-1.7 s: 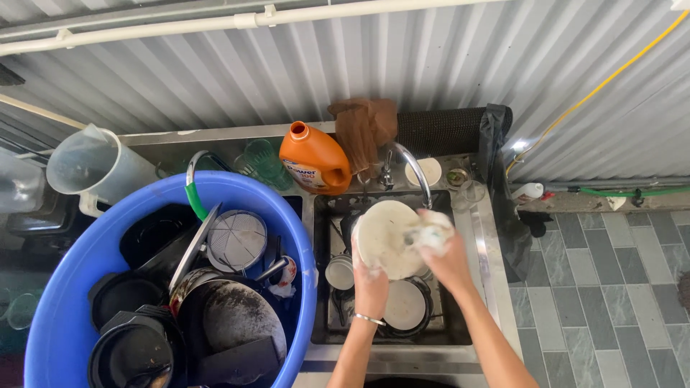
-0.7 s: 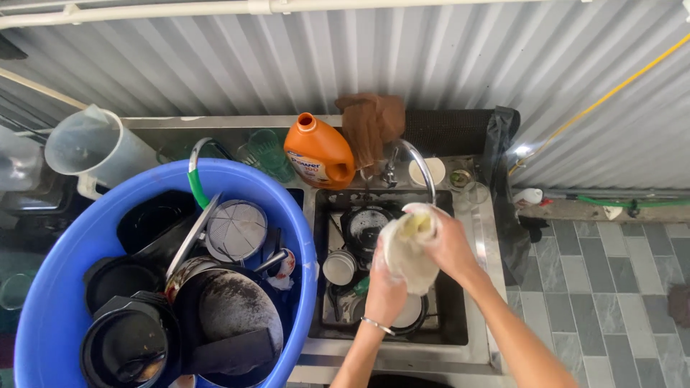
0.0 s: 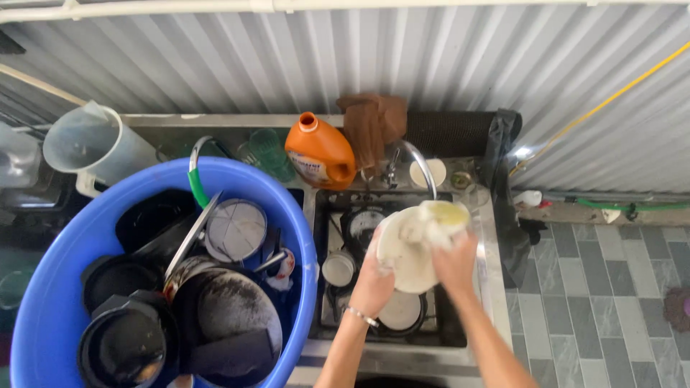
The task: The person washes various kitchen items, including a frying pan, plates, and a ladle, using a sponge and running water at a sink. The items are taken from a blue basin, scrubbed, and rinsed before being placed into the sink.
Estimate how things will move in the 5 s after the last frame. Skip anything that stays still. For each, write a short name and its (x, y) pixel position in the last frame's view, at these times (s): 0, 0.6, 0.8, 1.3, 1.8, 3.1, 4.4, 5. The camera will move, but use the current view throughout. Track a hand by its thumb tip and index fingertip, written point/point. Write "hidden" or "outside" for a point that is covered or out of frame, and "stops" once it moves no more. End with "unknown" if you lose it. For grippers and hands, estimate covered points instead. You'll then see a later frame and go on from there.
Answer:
white bowl: (410, 251) (414, 245) (410, 239) (405, 248) (411, 251) (429, 280) (382, 232) (378, 278)
soapy yellow-green sponge: (443, 220) (461, 242) (439, 236) (434, 236) (441, 232) (405, 242) (412, 243) (427, 272)
left hand: (394, 261)/(398, 221) (401, 258)/(403, 216) (399, 255)/(397, 216) (390, 268)/(385, 227) (396, 258)/(400, 222) (406, 282)/(415, 256) (365, 240)/(360, 219) (364, 283)/(361, 261)
right hand: (431, 238)/(439, 223) (439, 254)/(446, 234) (432, 255)/(429, 237) (424, 250)/(425, 234) (428, 238)/(429, 223) (410, 251)/(414, 233) (427, 271)/(399, 242) (424, 278)/(428, 267)

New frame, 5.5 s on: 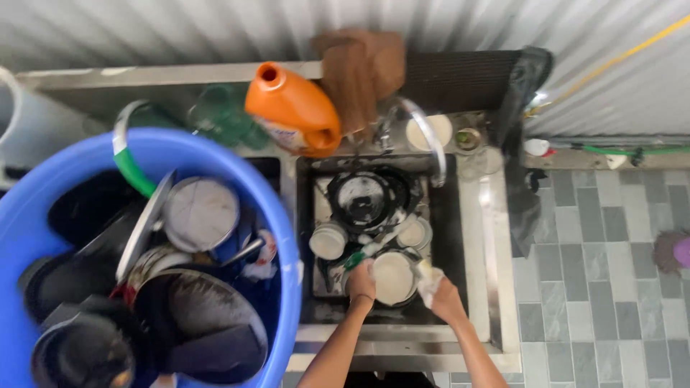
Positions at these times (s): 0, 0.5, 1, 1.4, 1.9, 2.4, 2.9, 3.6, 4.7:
white bowl: (391, 278) (377, 321) stops
soapy yellow-green sponge: (427, 277) (407, 245) (386, 271) (416, 301) (418, 305) (419, 292) (420, 290) (371, 273) (377, 239)
black octagonal bowl: (88, 350) (88, 350) (88, 350) (88, 350) (88, 350) (88, 350) (124, 383) outside (88, 257)
left hand: (371, 273)/(374, 264) (362, 315)/(361, 313) (245, 329)/(241, 323) (247, 351)/(250, 336) (245, 351)/(246, 335) (195, 386)/(198, 349) (198, 337)/(202, 328) outside/(128, 363) (78, 250)/(120, 248)
right hand: (421, 283)/(425, 274) (401, 251)/(408, 243) (391, 268)/(388, 262) (422, 301)/(420, 292) (424, 307)/(423, 299) (423, 291)/(422, 287) (421, 291)/(421, 282) (372, 272)/(372, 264) (380, 243)/(381, 237)

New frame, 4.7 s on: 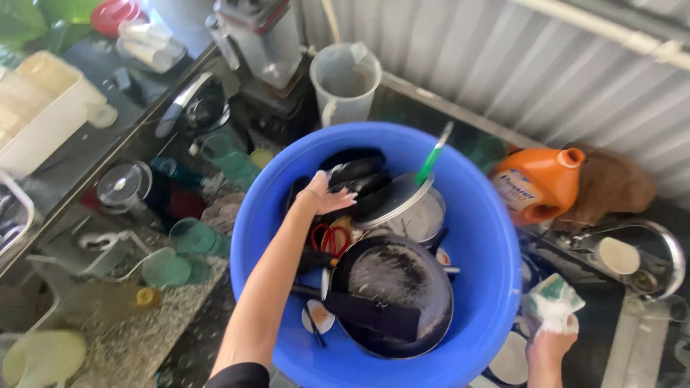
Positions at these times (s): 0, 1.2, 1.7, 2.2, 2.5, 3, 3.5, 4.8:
soapy yellow-green sponge: (554, 301) (542, 314) (536, 304) (540, 291) (559, 305) (666, 322) (625, 305) (508, 356)
black cleaver: (369, 313) (349, 304) (359, 298) (371, 292) (389, 274) (499, 244) (593, 331) (530, 346)
left hand: (327, 172)/(343, 188) (289, 290)/(290, 281) (303, 309)/(299, 298) (314, 303)/(305, 291) (331, 295)/(322, 284) (456, 317)/(448, 316) (559, 382)/(541, 365) (472, 366)/(476, 354)
right hand: (559, 305)/(556, 302) (548, 309)/(543, 304) (541, 308)/(542, 303) (539, 285)/(541, 283) (556, 296)/(557, 285) (651, 339)/(653, 323) (607, 340)/(611, 327) (520, 368)/(513, 363)

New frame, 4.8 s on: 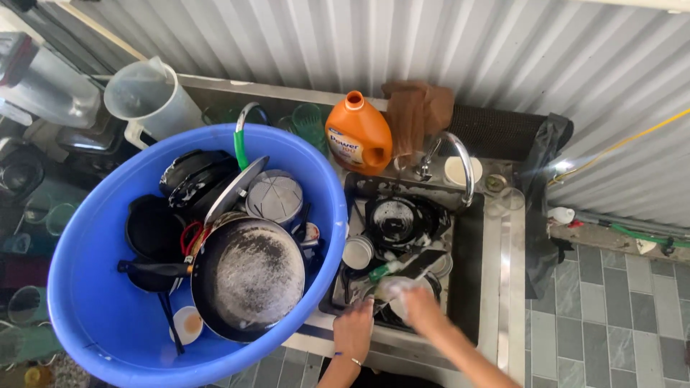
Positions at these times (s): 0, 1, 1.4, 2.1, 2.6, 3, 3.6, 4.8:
soapy yellow-green sponge: (395, 289) (444, 307) stops
black cleaver: (410, 272) (387, 264) (392, 265) (397, 242) (407, 241) (417, 232) (409, 242) (430, 226)
left hand: (364, 313)/(367, 300) (375, 306)/(362, 300) (375, 309)/(362, 305) (384, 283)/(378, 289) (398, 276)/(392, 282) (409, 265)/(408, 274) (422, 225)/(416, 230) (443, 217)/(440, 220)
right hand: (411, 294)/(406, 292) (446, 261)/(451, 259) (419, 182)/(415, 180) (441, 199)/(434, 200) (435, 207)/(427, 208) (447, 229)/(450, 219) (474, 235)/(473, 231) (482, 246)/(475, 244)

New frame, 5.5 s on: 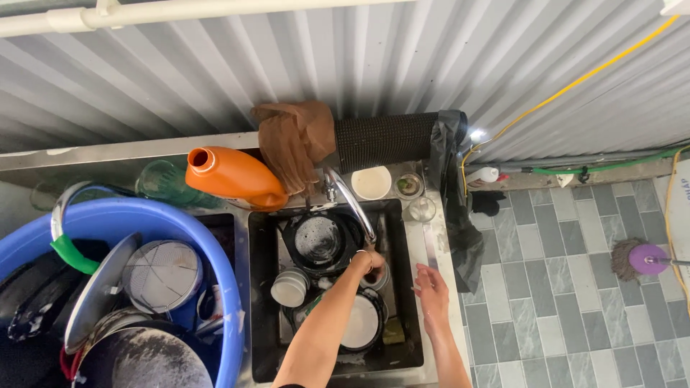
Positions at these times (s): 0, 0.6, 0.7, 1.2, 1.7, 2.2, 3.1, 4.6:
black cleaver: (367, 278) (361, 279) (362, 287) (351, 286) (353, 274) (334, 258) (339, 245) (419, 321)
left hand: (388, 257)/(388, 261) (363, 301)/(355, 313) (358, 310)/(351, 323) (363, 329)/(352, 317) (405, 338)/(377, 305) (363, 283)/(349, 270) (353, 282)/(350, 272) (365, 226)/(371, 228)
right hand: (423, 270)/(417, 265) (417, 273)/(412, 268) (415, 273)/(411, 267) (348, 301)/(342, 321) (375, 273)/(383, 279) (372, 271)/(374, 268) (380, 254)/(386, 243) (426, 372)/(443, 377)

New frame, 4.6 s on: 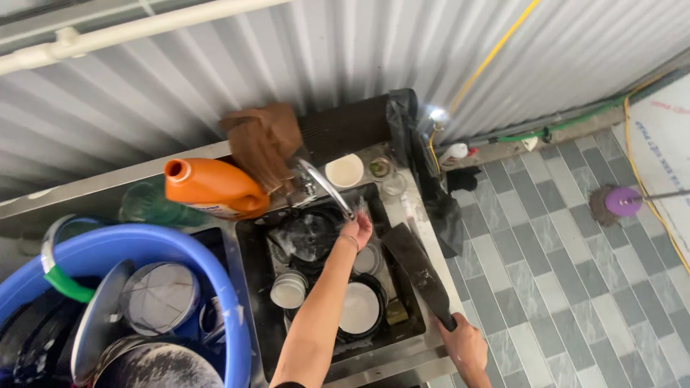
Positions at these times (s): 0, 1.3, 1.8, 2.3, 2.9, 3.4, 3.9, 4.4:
green-handled knife: (331, 287) (331, 287) (329, 291) (341, 281) (353, 244) (347, 243) (344, 230) (346, 235)
left hand: (356, 210)/(361, 210) (323, 289)/(316, 293) (340, 296)/(331, 303) (343, 273)/(347, 299) (330, 249)/(340, 262) (322, 255)/(328, 261) (342, 255)/(345, 259) (346, 256)/(348, 257)
right hand: (435, 319)/(451, 321) (357, 277)/(357, 274) (359, 248)/(358, 247) (360, 282)/(350, 263) (361, 235)/(359, 230) (367, 220)/(359, 222) (363, 202)/(358, 200) (369, 204)/(363, 201)

